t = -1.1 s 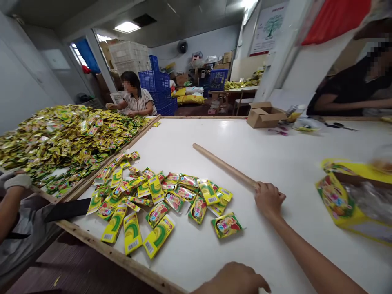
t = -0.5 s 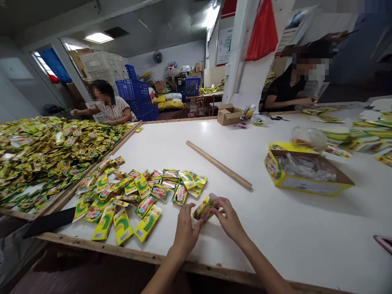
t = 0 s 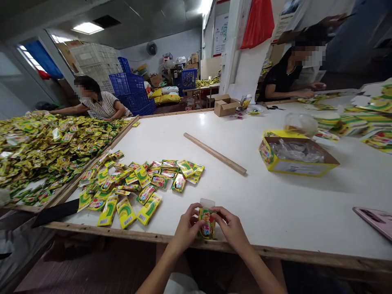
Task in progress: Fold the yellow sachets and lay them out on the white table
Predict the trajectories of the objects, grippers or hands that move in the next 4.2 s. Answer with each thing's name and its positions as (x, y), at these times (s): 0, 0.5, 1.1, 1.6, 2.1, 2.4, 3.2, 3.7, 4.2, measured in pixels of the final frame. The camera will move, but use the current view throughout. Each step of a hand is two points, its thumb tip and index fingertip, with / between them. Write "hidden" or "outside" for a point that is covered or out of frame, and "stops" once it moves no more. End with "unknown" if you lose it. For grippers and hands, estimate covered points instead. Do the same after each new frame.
yellow-green sachet: (149, 208) (149, 208) (149, 208) (149, 208) (149, 208) (191, 228) (211, 223) stops
yellow-green sachet: (126, 212) (126, 212) (126, 212) (126, 212) (145, 215) (169, 216) stops
yellow-green sachet: (108, 210) (108, 210) (108, 210) (104, 212) (135, 207) (155, 206) (160, 204) stops
left hand: (205, 220)/(204, 208) (202, 216)/(204, 212) (202, 214)/(205, 213) (116, 192)/(103, 190) (147, 189)/(143, 187) (168, 191)/(162, 182) (213, 221)/(203, 202) (211, 217)/(207, 210) (208, 210)/(208, 210)

